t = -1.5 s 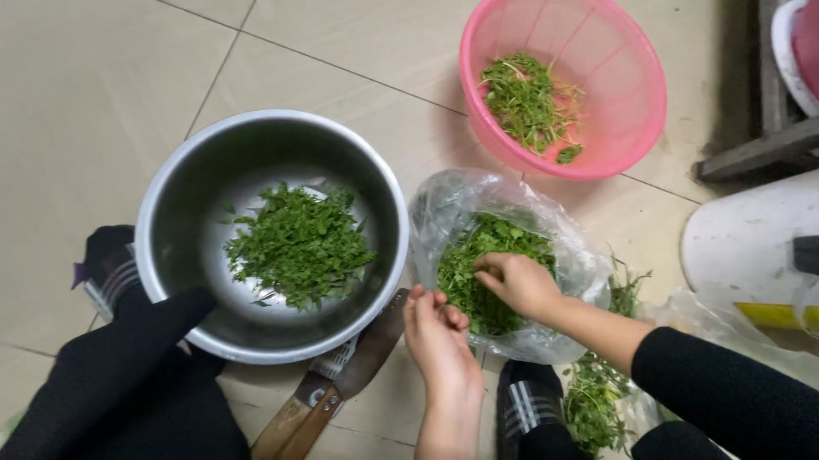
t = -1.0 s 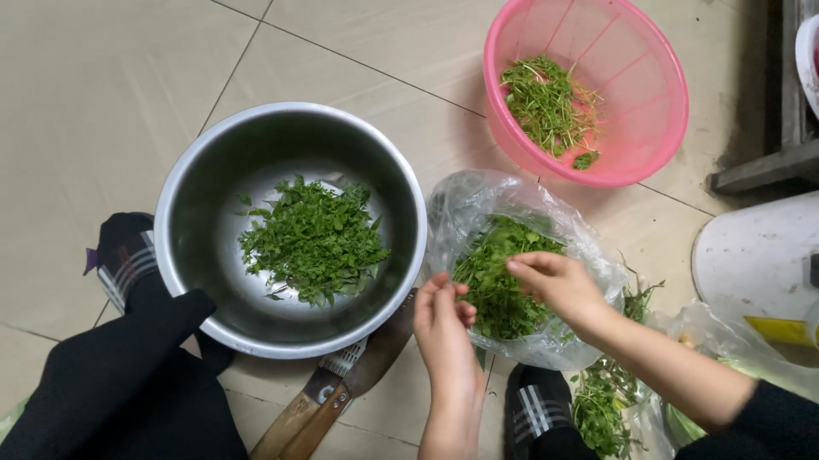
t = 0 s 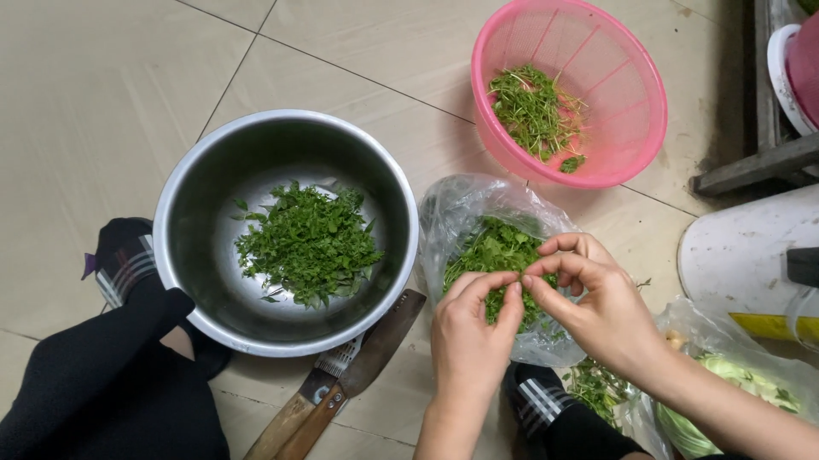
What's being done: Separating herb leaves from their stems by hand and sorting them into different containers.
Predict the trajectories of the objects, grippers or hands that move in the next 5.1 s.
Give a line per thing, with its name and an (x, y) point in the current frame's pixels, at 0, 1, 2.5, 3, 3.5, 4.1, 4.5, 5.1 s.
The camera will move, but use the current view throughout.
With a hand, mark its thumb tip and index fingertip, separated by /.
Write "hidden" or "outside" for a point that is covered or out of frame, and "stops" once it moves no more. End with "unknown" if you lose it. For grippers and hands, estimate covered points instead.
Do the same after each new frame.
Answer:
thin herb sprig: hidden hidden (547, 218) (519, 242) hidden hidden hidden hidden
left hand: (514, 295)/(512, 282) (372, 258)/(321, 267) unknown
right hand: (531, 288)/(529, 288) (528, 296)/(524, 291) (540, 215)/(504, 210) (577, 252)/(567, 239) (650, 116)/(650, 107) (508, 253)/(507, 247) (502, 345)/(502, 339) (473, 311)/(464, 305)

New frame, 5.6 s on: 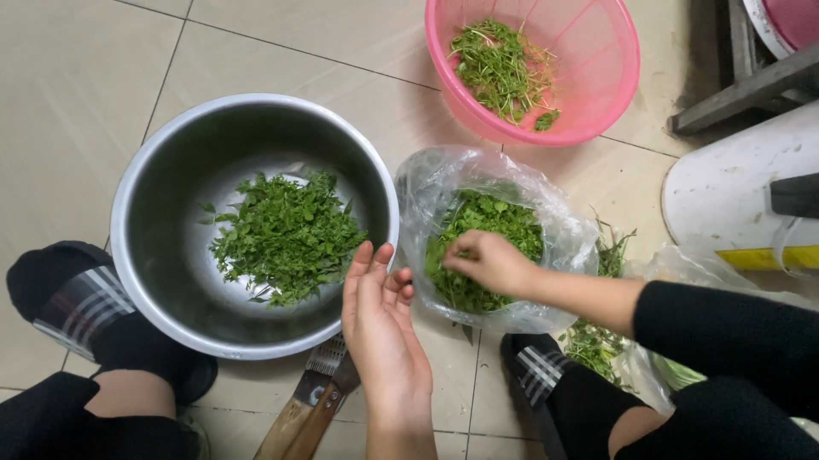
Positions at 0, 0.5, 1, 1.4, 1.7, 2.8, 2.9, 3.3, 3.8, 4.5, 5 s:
leafy herb sprig: (448, 262) (468, 227) (465, 247) (468, 250) (462, 261) (445, 248) (442, 247) (469, 265) (483, 240) (478, 242) (460, 252)
left hand: (379, 271)/(372, 244) (467, 272)/(445, 237) (463, 268)/(458, 250) (469, 285)/(462, 243) (491, 282)/(468, 243) (358, 265)/(314, 252) (351, 268)/(280, 253) (456, 290)/(468, 256) (438, 280)/(441, 250) (426, 278)/(427, 259) (399, 274)/(398, 255)
right hand: (450, 268)/(450, 267) (490, 242)/(466, 234) (486, 269)/(469, 285) (492, 285)/(487, 291) (496, 283)/(504, 286) (501, 290)/(502, 288) (499, 289)/(500, 289) (494, 287)/(497, 279) (531, 242)/(531, 236) (532, 240)/(534, 237) (510, 256)/(516, 255)

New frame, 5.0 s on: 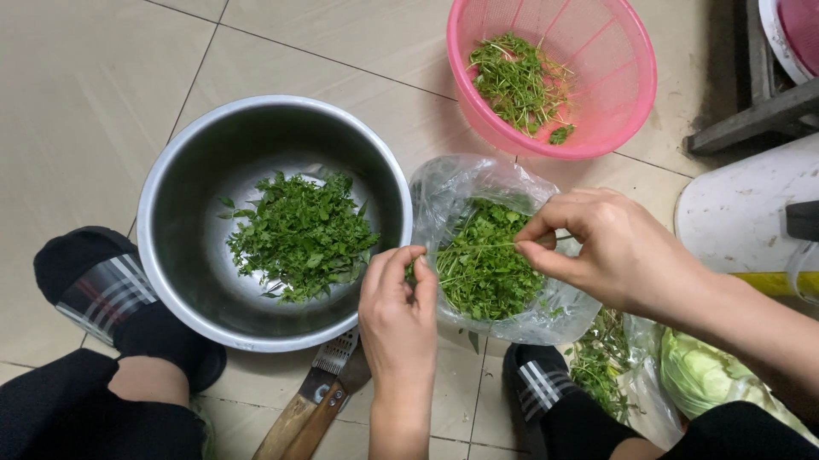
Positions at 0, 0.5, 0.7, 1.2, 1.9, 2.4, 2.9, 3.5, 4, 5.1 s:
leafy herb sprig: (480, 248) (645, 56) hidden hidden hidden hidden hidden hidden hidden hidden
long-stemmed herb sprig: hidden hidden hidden hidden hidden hidden hidden hidden (548, 297) (554, 246)
left hand: (419, 266)/(419, 247) (336, 269)/(261, 267) (333, 274)/(269, 277) (407, 261)/(396, 239) (428, 263)/(420, 242) (434, 269)/(426, 244) (455, 274)/(449, 250) (467, 279)/(461, 255) (464, 281)/(461, 254) (558, 295)/(582, 268)
right hand: (530, 253)/(536, 253) (621, 65)/(645, 31) (609, 113)/(610, 102) (539, 286)/(535, 288) (514, 319)/(518, 309) (535, 302)/(531, 306) (600, 356)/(605, 366) (526, 323)/(534, 330) (586, 302)/(573, 307) (579, 281)/(566, 284)

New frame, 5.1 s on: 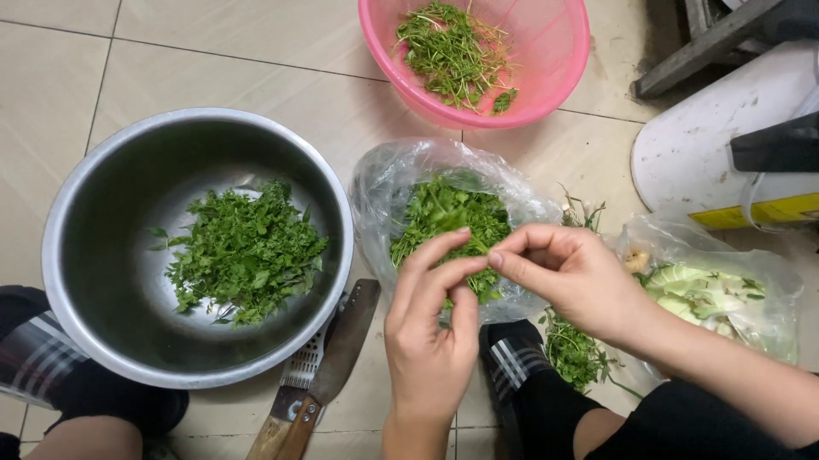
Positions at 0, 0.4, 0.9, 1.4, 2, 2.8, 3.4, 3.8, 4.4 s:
long-stemmed herb sprig: (463, 234) (456, 230) (452, 239) (451, 250) (445, 250) (473, 284) (459, 271) (467, 272) (466, 263)
left hand: (466, 289)/(481, 259) (471, 276)/(474, 248) (474, 279)/(473, 254) (472, 285)/(470, 262) (369, 267)/(369, 250) (458, 303)/(468, 264) (450, 292)/(460, 266) (454, 297)/(449, 245) (443, 290)/(442, 263)
right hand: (500, 264)/(489, 269) (501, 267)/(489, 274) (495, 273)/(484, 275) (491, 285)/(489, 290) (496, 289)/(498, 298) (500, 298)/(498, 301) (489, 287)/(467, 218) (489, 282)/(482, 273) (494, 277)/(491, 268)

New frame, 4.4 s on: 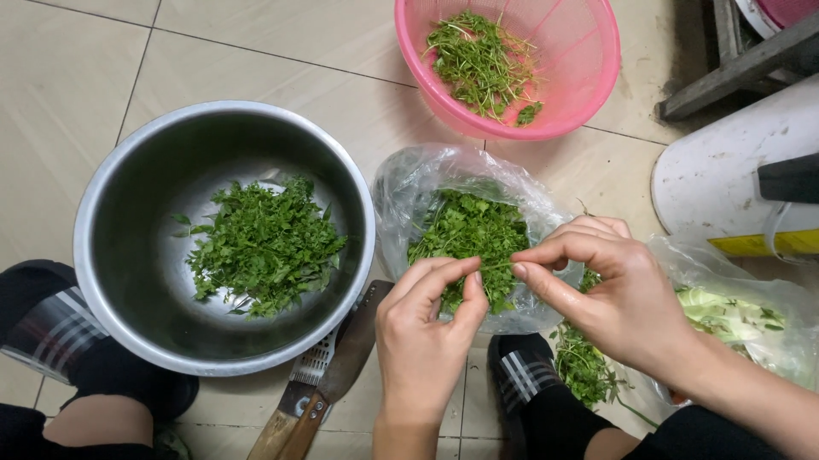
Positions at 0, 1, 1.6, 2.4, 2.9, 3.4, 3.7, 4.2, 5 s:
branched herb sprig: hidden hidden hidden hidden hidden hidden (479, 268) (519, 218) (478, 236)
left hand: (474, 289)/(474, 262) (368, 263)/(360, 243) (312, 280)/(259, 274) (379, 268)/(360, 241) (384, 267)/(366, 241) (384, 267)/(367, 243) (380, 269)/(364, 243) (402, 272)/(393, 241) (470, 271)/(474, 248)
right hand: (524, 280)/(521, 271) (515, 220)/(520, 223) (551, 121)/(551, 115) (510, 280)/(519, 264) (476, 266)/(522, 250) (476, 295)/(468, 282) (485, 270)/(482, 269) (562, 193)/(554, 200) (516, 230)/(505, 233)

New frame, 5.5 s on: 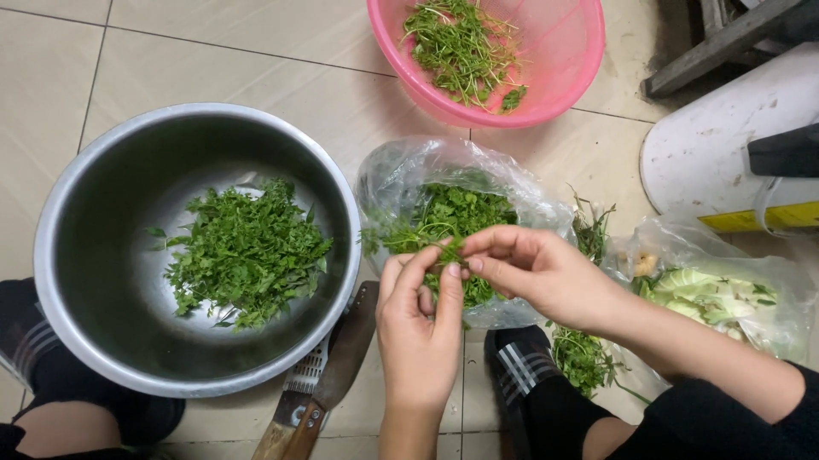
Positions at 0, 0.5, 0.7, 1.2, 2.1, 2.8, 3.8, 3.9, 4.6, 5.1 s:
branched herb sprig: (429, 243) (449, 228) (452, 231) (455, 238) (454, 225) (454, 226) (456, 229) (456, 229) (460, 219) (459, 237)
left hand: (456, 274)/(449, 250) (457, 279)/(431, 238) (446, 276)/(423, 236) (459, 274)/(459, 249) (451, 276)/(444, 244) (446, 274)/(446, 256) (435, 273)/(434, 255) (432, 273)/(431, 254) (329, 279)/(253, 258) (448, 284)/(443, 237)
right hand: (480, 270)/(459, 256) (492, 243)/(478, 235) (492, 247)/(477, 242) (486, 261)/(470, 256) (497, 246)/(484, 237) (499, 244)/(487, 232) (490, 260)/(481, 260) (489, 262)/(480, 261) (502, 261)/(489, 259) (502, 269)/(463, 258)

